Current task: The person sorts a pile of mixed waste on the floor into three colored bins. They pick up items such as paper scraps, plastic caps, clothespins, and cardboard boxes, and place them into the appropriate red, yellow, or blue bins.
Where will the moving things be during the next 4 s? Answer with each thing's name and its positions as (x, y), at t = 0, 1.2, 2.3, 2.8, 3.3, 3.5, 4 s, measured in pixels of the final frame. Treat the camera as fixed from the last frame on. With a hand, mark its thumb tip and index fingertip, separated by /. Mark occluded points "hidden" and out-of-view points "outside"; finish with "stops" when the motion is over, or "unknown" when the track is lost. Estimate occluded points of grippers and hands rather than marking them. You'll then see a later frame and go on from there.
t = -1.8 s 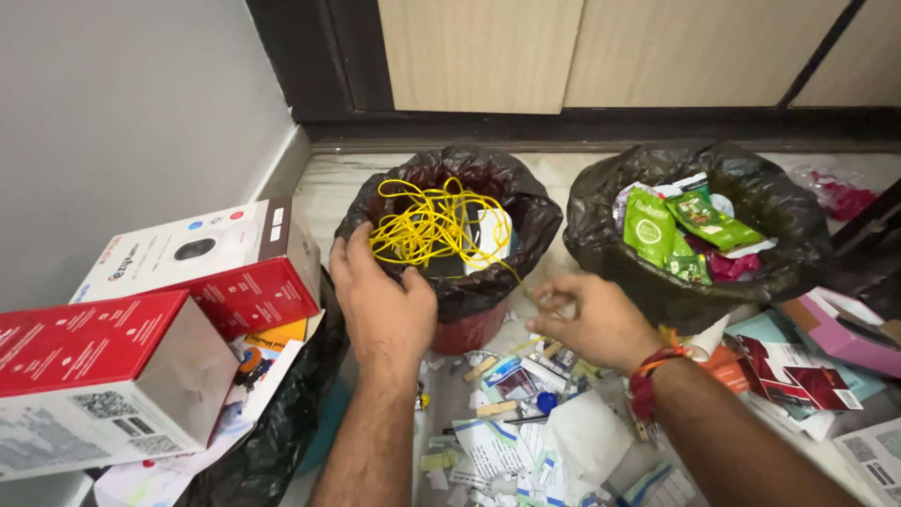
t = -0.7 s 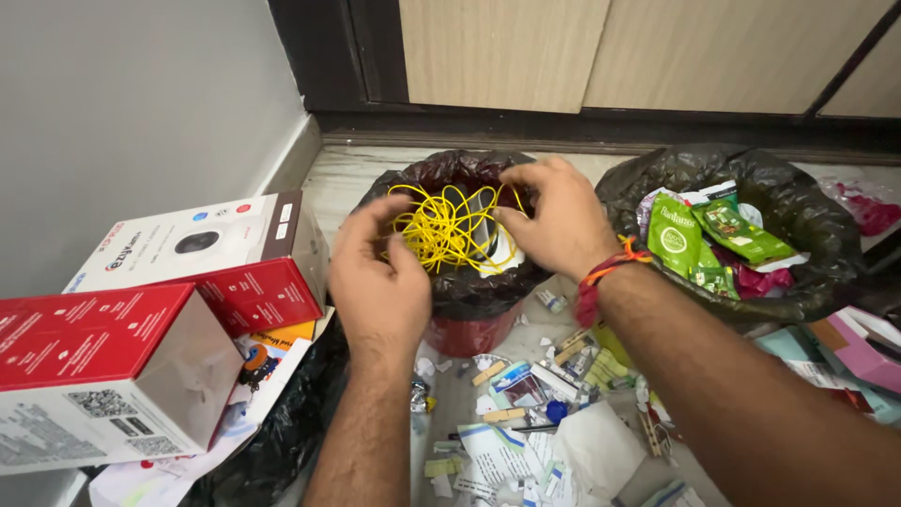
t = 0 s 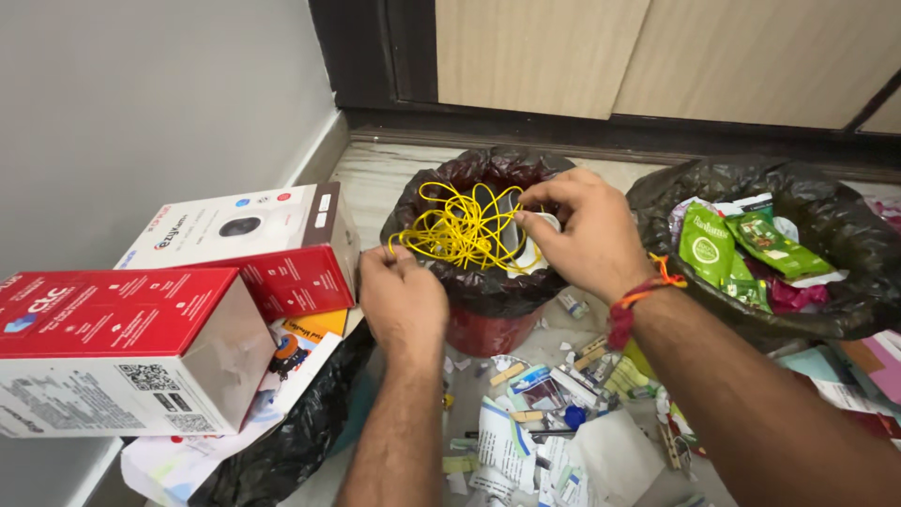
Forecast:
blue plastic cap: (574, 417) (574, 417) (602, 361) (517, 249) stops
gray pen: (552, 432) (552, 432) (552, 432) (552, 432) (585, 432) (582, 430) (576, 433)
white paper sheet: (619, 456) (619, 456) (619, 456) (619, 456) (646, 492) (665, 487) (655, 496)
left hand: (401, 249)/(398, 258) (577, 310)/(575, 306) (520, 383)/(519, 388) (552, 399)/(548, 401) (563, 448)/(567, 433) (561, 455)/(567, 443) (558, 428)/(559, 418)
right hand: (522, 219)/(526, 201) (605, 379)/(597, 371) (601, 370)/(609, 380) (638, 393)/(632, 386) (689, 499)/(689, 486) (712, 474)/(702, 469) (632, 428)/(626, 416)

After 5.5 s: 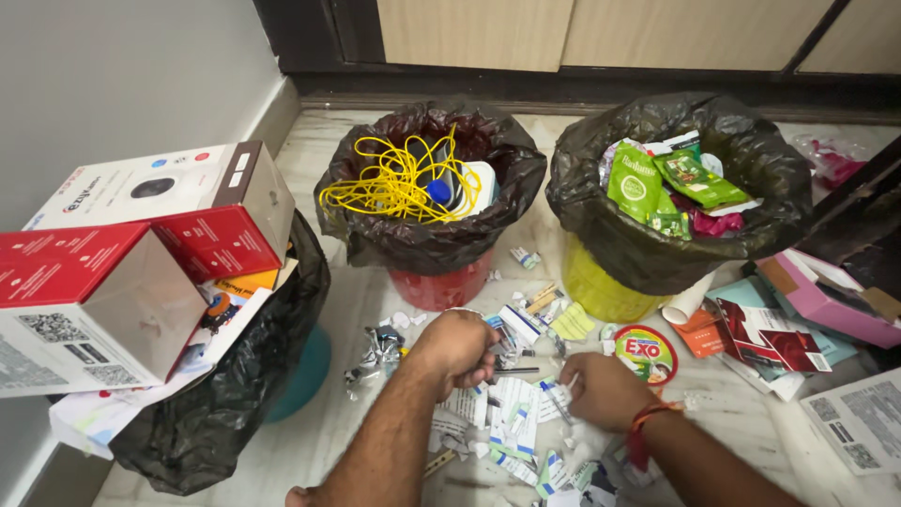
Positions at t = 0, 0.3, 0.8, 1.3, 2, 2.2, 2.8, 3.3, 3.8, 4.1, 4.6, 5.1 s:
blue-capped pen: (560, 408) (560, 408) hidden hidden (629, 312) (590, 326) (548, 209) (515, 116) (424, 157) stops
gray pen: (514, 370) (510, 369) (513, 371) (527, 371) (490, 277) (536, 295) (541, 295) (491, 104) (419, 158) stops
white paper sheet: hidden (613, 375) (597, 363) stops
left hand: (487, 335)/(497, 341) (487, 358)/(500, 362) (491, 359)/(495, 359) (504, 361)/(506, 363) (502, 289)/(493, 279) (542, 288)/(542, 287) (551, 312)/(540, 305) (416, 232)/(429, 242) (392, 254)/(407, 255) (413, 304)/(408, 306) (436, 359)/(424, 352) (445, 339)/(445, 329)
right hand: (573, 411)/(569, 386) (628, 357)/(641, 341) (574, 429)/(576, 412) (574, 423)/(574, 403) (602, 337)/(594, 325) (558, 359)/(555, 331) (552, 342)/(525, 334) (496, 137)/(496, 155) (482, 74)/(476, 100) (576, 272)/(563, 285) (560, 407)/(561, 389) (560, 388)/(563, 372)

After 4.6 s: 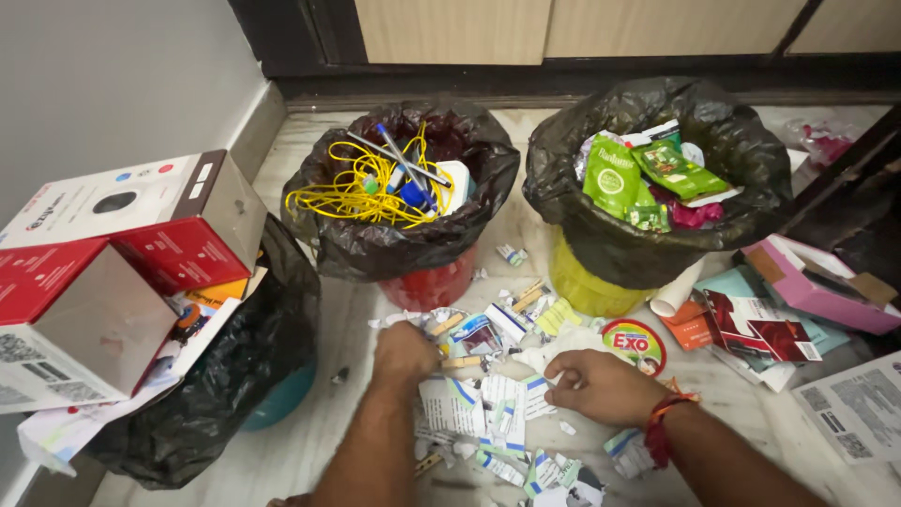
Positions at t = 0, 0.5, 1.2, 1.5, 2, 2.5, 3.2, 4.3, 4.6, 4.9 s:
small blue foil wrapper: hidden hidden (489, 362) (496, 353) (561, 294) hidden hidden hidden hidden hidden
pile of paper scraps: (493, 415) (493, 415) (493, 415) (493, 415) (493, 415) (493, 415) (493, 415) (523, 398) (504, 385) (506, 380)
left hand: (430, 358)/(419, 352) (437, 339)/(436, 329) (423, 355)/(407, 344) (439, 408)/(417, 388) (432, 366)/(415, 364) (477, 399)/(440, 389) (471, 425)/(461, 436) (496, 416)/(510, 416) (424, 437)/(421, 436) (459, 421)/(449, 411)
right hand: (552, 404)/(553, 386) (551, 384)/(555, 368) (509, 370)/(506, 349) (504, 359)/(509, 356) (574, 287)/(578, 285) (654, 220)/(642, 221) (618, 458)/(618, 475) (587, 415)/(588, 420) (641, 456)/(663, 410) (590, 404)/(626, 353)

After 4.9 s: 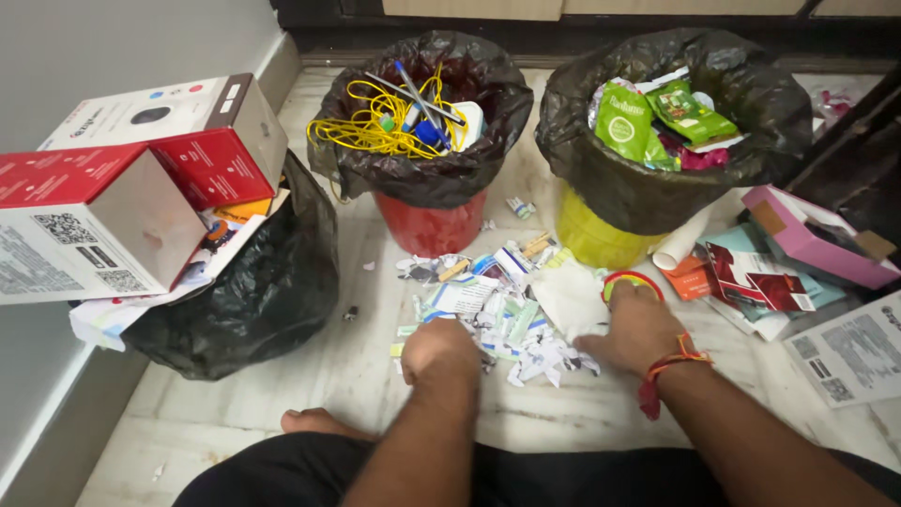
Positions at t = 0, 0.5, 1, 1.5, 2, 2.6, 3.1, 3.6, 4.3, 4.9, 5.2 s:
wooden clothespin: hidden hidden (406, 287) hidden hidden hidden (408, 284) (369, 225) (409, 248) (415, 247) (416, 245)
wooden clothespin: (453, 270) (453, 270) (453, 270) (453, 270) (453, 270) (456, 278) (432, 259) hidden hidden hidden hidden
pile of paper scraps: (504, 321) (492, 328) (462, 321) stops
left hand: (458, 357)/(449, 350) (425, 298)/(420, 289) (398, 256)/(397, 259) (405, 252)/(413, 253) (399, 252)/(408, 256) (395, 251)/(409, 259) (428, 228)/(434, 256) (373, 243)/(379, 261) (421, 250)/(406, 275) (428, 252)/(419, 274) (431, 244)/(420, 272)
right hand: (583, 345)/(621, 301) (546, 335)/(567, 325) (495, 298)/(490, 293) (482, 299)/(474, 295) (487, 304)/(485, 280) (459, 284)/(457, 269) (437, 247)/(431, 250) (429, 293)/(440, 272) (649, 120)/(646, 113) (640, 177)/(625, 189) (656, 136)/(649, 140)

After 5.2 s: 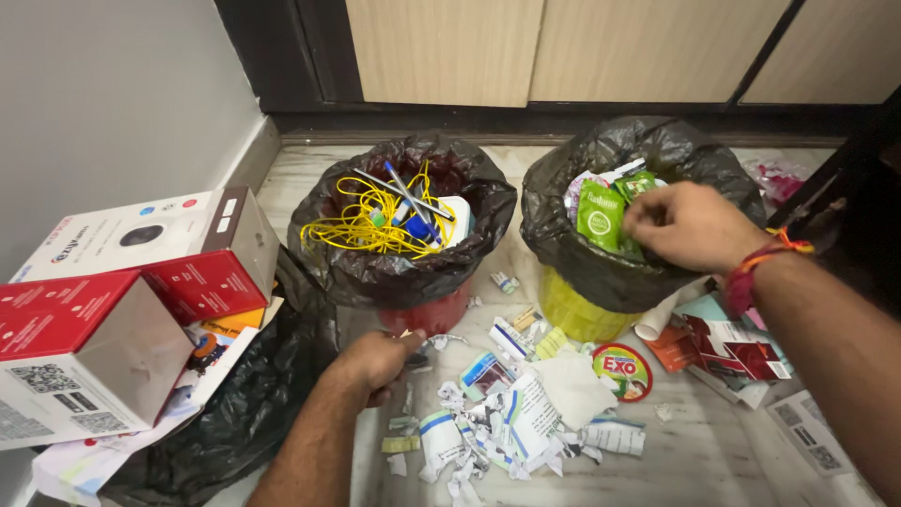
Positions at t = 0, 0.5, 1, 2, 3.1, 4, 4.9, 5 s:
wooden clothespin: (405, 334) hidden hidden (409, 333) (544, 410) (522, 261) (396, 232) (396, 232)
wooden clothespin: (524, 320) (524, 320) (513, 332) hidden (549, 386) hidden hidden hidden
left hand: (421, 333)/(410, 363) (419, 349)/(419, 369) (412, 336)/(409, 362) (419, 333)/(414, 352) (532, 382)/(510, 398) (403, 265)/(404, 280) (426, 313)/(417, 331) (445, 344)/(425, 358)
right hand: (633, 228)/(626, 230) (519, 376)/(513, 351) (531, 341)/(514, 319) (521, 326)/(516, 320) (551, 356)/(540, 359) (513, 214)/(499, 235) (572, 288)/(556, 288) (592, 341)/(576, 336)

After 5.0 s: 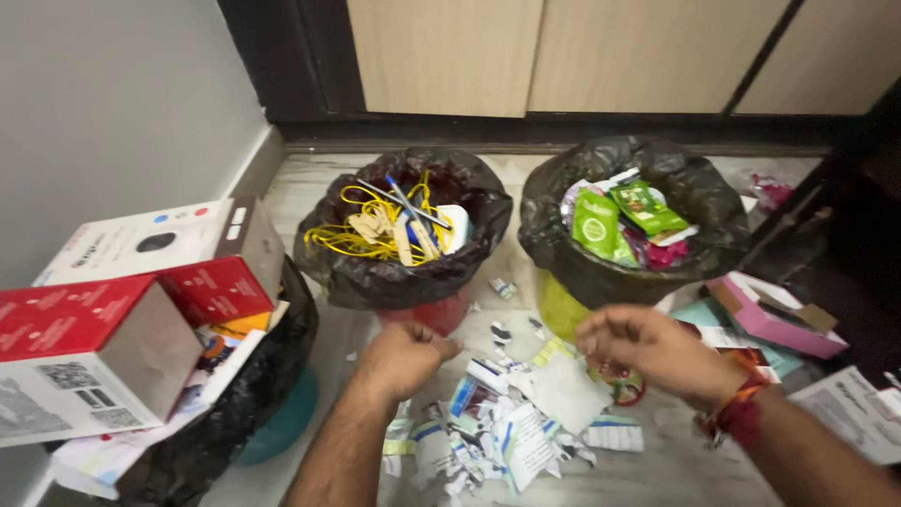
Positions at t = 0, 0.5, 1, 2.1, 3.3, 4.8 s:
round red Exo lid: (619, 384) (619, 384) (611, 377) (415, 172) (433, 194) (433, 194)
left hand: (453, 349)/(433, 363) (451, 444)/(420, 402) (446, 390)/(429, 366) (387, 276)/(378, 293) (449, 401)/(411, 367) (458, 396)/(444, 375)
right hand: (596, 347)/(581, 342) (588, 460)/(595, 396) (604, 407)/(625, 345) (416, 194)/(419, 165) (624, 413)/(627, 366) (499, 400)/(477, 380)

